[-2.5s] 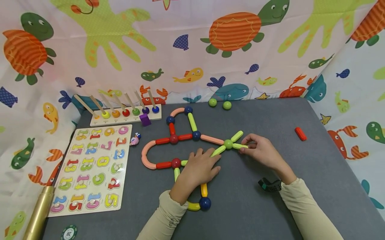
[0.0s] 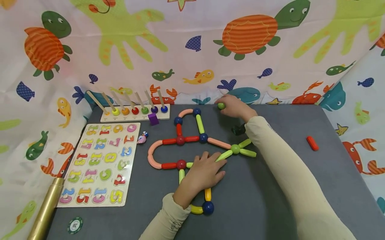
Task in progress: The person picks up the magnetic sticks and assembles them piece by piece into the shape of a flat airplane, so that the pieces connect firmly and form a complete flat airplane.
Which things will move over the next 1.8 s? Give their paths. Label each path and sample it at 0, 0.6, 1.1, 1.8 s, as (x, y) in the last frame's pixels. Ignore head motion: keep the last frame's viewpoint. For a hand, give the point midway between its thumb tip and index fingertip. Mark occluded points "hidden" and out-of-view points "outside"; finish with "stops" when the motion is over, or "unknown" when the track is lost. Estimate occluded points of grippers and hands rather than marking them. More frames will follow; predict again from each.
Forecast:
green magnetic ball: (221, 105) (242, 124) (263, 157) (260, 158)
right hand: (220, 108) (240, 124) (262, 155) unknown

